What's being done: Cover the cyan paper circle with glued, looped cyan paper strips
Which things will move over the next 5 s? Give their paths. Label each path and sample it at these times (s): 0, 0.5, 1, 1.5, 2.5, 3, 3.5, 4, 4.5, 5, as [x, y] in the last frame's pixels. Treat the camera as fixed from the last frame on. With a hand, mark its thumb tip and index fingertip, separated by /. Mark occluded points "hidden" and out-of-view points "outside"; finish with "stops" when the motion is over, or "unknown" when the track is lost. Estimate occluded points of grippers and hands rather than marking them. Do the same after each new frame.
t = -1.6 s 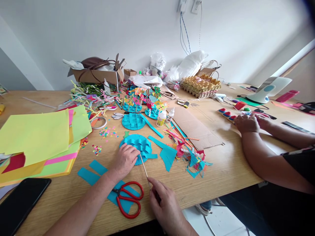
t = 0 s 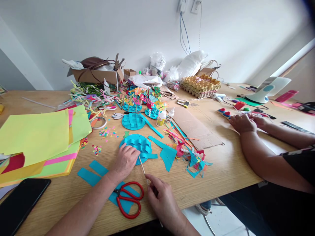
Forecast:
thin wooden stick: [142, 166] [143, 166] [139, 166] [135, 165] [135, 165] [126, 165] [126, 163] [125, 163] [134, 160] [131, 164]
looped cyan paper strip: [144, 157] [145, 156] [139, 156] stops
left hand: [136, 156]/[140, 155] [135, 157]/[141, 155] [120, 155]/[126, 151] [116, 159]/[124, 155] [116, 161]/[124, 157] [110, 157]/[119, 155] [113, 158]/[121, 156] [114, 159]/[122, 158] [112, 160]/[124, 155] [117, 161]/[125, 156]
right hand: [152, 189]/[143, 177] [152, 187]/[144, 177] [149, 190]/[140, 179] [144, 185]/[135, 174] [143, 187]/[136, 176] [137, 189]/[128, 176] [135, 186]/[127, 176] [135, 183]/[127, 173] [142, 183]/[135, 170] [143, 188]/[133, 175]

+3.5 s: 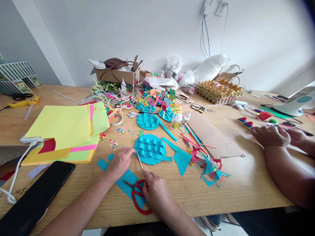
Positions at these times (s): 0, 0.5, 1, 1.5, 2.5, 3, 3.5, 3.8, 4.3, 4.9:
thin wooden stick: [140, 161] [139, 160] [149, 158] [146, 162] [141, 160] [141, 160] [148, 163] [165, 169] [179, 154] [180, 157]
left hand: [129, 153]/[137, 153] [130, 155]/[137, 155] [128, 156]/[138, 152] [132, 157]/[139, 154] [130, 156]/[138, 153] [129, 156]/[138, 153] [130, 155]/[138, 153] [139, 166]/[148, 166] [144, 168]/[152, 168] [139, 167]/[146, 165]
right hand: [148, 184]/[141, 173] [148, 181]/[141, 171] [157, 182]/[150, 169] [157, 187]/[148, 173] [149, 182]/[142, 171] [149, 183]/[142, 172] [158, 189]/[149, 174] [176, 194]/[166, 179] [188, 173]/[180, 164] [176, 172]/[168, 169]

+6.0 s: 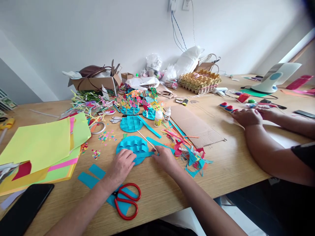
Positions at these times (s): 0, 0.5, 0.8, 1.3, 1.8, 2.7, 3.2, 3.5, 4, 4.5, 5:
thin wooden stick: [147, 140] [150, 135] [151, 134] [155, 134] [156, 134] [151, 138] [159, 156] [152, 164] [149, 165] stops
looped cyan paper strip: [139, 155] [139, 154] [135, 154] [135, 154] [143, 153] [146, 153] [146, 155] [145, 155] [146, 155] [146, 155] [132, 157]
left hand: [132, 160]/[137, 158] [135, 161]/[139, 159] [137, 163]/[137, 166] [137, 164]/[138, 166] [140, 156]/[144, 150] [142, 156]/[146, 156] [145, 157]/[146, 158] [144, 157]/[145, 159] [143, 157]/[145, 157] [142, 156]/[145, 156] [134, 170]/[141, 167]
right hand: [154, 155]/[151, 152] [149, 152]/[149, 150] [147, 151]/[148, 148] [147, 149]/[149, 147] [148, 149]/[150, 147] [153, 153]/[151, 152] [162, 174]/[155, 164] [161, 183]/[152, 170] [159, 189]/[150, 173] [157, 191]/[148, 174] [156, 191]/[148, 174]

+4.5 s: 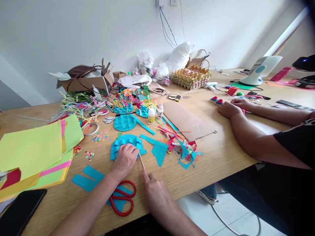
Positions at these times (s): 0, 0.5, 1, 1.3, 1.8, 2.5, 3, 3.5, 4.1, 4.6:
looped cyan paper strip: [140, 152] [126, 155] stops
left hand: [136, 153]/[139, 153] [128, 168]/[135, 164] stops
right hand: [152, 186]/[143, 170] [151, 186]/[143, 171] [150, 182]/[141, 170] [148, 183]/[141, 169] [148, 179]/[140, 167] [150, 176]/[142, 166] [149, 175]/[142, 166] [151, 175]/[144, 167] [152, 174]/[143, 166] [154, 180]/[145, 173]

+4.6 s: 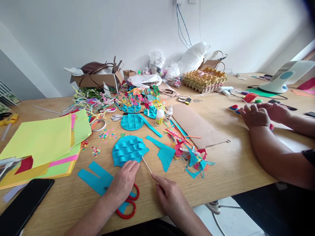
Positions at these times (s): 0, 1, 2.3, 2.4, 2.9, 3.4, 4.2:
thin wooden stick: [147, 166] [146, 162] [140, 162] [140, 162] [140, 162] [140, 162] [131, 166]
left hand: [132, 171]/[140, 165] [135, 167]/[141, 160] [129, 176]/[137, 170] [129, 176]/[138, 170] [128, 176]/[136, 169] [128, 175]/[137, 169] [107, 171]/[118, 167]
right hand: [159, 185]/[150, 176] [156, 184]/[149, 172] [151, 183]/[143, 171] [151, 182]/[143, 172] [151, 182]/[144, 171] [151, 183]/[144, 172] [142, 186]/[135, 175]

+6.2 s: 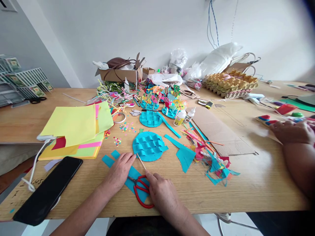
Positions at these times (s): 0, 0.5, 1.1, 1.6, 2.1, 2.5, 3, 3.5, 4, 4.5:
thin wooden stick: [142, 163] [142, 163] [142, 163] [154, 161] [151, 160] [159, 158] [161, 158] [166, 158] [168, 158] [175, 159]
left hand: [129, 161]/[137, 156] [131, 161]/[137, 156] [129, 160]/[136, 155] [127, 163]/[137, 157] [141, 169]/[151, 163] [144, 169]/[154, 163] [145, 169]/[154, 163] [149, 169]/[160, 162] stops
right hand: [153, 183]/[145, 173] [153, 184]/[145, 173] [152, 183]/[144, 173] [165, 184]/[157, 172] [163, 181]/[155, 170] [171, 180]/[162, 168] [173, 180]/[164, 168] [177, 180]/[168, 169] [178, 179]/[169, 167] [187, 182]/[177, 170]

